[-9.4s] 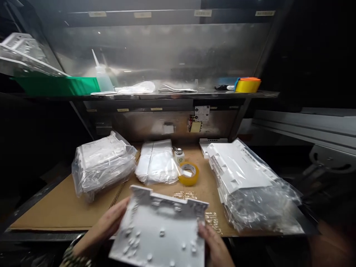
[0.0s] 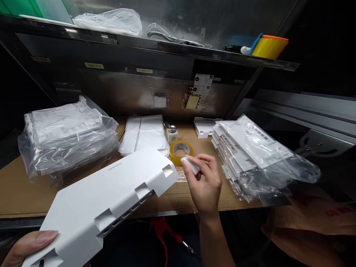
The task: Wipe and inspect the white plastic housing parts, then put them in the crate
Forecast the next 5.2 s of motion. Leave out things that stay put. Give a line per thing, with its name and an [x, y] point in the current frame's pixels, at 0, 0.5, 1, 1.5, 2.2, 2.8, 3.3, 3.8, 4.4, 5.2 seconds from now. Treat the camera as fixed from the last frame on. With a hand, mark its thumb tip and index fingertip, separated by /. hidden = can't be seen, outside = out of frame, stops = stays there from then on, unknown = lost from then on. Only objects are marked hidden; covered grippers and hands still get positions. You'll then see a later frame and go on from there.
white plastic housing: hidden [114, 203] [115, 197] [118, 201] [119, 200] [126, 195] [145, 198] [134, 199] [140, 191] [131, 192]
small white wipe: [191, 165] [193, 169] [176, 184] [154, 189] [134, 214] [190, 175] [196, 179] [219, 177] [174, 188] [163, 194]
right hand: [185, 166]/[184, 159] [189, 169]/[190, 161] [173, 186]/[175, 178] [151, 190]/[149, 183] [129, 214]/[126, 207] [194, 171]/[188, 168] [198, 175]/[192, 172] [222, 174]/[220, 170] [171, 192]/[170, 182] [153, 194]/[149, 190]

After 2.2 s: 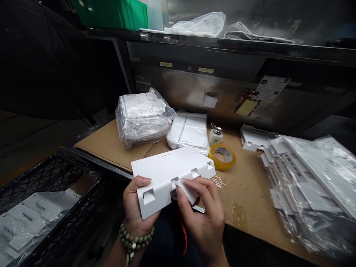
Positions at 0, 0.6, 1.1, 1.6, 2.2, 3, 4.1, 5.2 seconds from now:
white plastic housing: [171, 175] [178, 174] [188, 184] [188, 179] [195, 175] [191, 173] [188, 164] [166, 162]
small white wipe: [188, 191] [237, 181] [242, 188] [280, 197] [229, 186] [222, 185] [216, 186] [231, 180]
left hand: [151, 178]/[153, 159] [123, 167]/[156, 154] [150, 160]/[163, 170] [173, 184]/[182, 180] [173, 181]/[185, 185] [182, 188]/[196, 182] [165, 153]/[172, 148] [143, 156]/[146, 148]
right hand: [183, 190]/[183, 182] [244, 178]/[235, 174] [248, 185]/[237, 180] [287, 196]/[282, 190] [227, 188]/[224, 178] [211, 182]/[210, 177] [213, 188]/[213, 181] [231, 178]/[230, 174]

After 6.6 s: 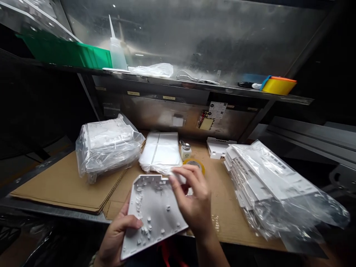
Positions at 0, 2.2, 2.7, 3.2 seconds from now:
white plastic housing: [156, 211] hidden hidden [217, 201]

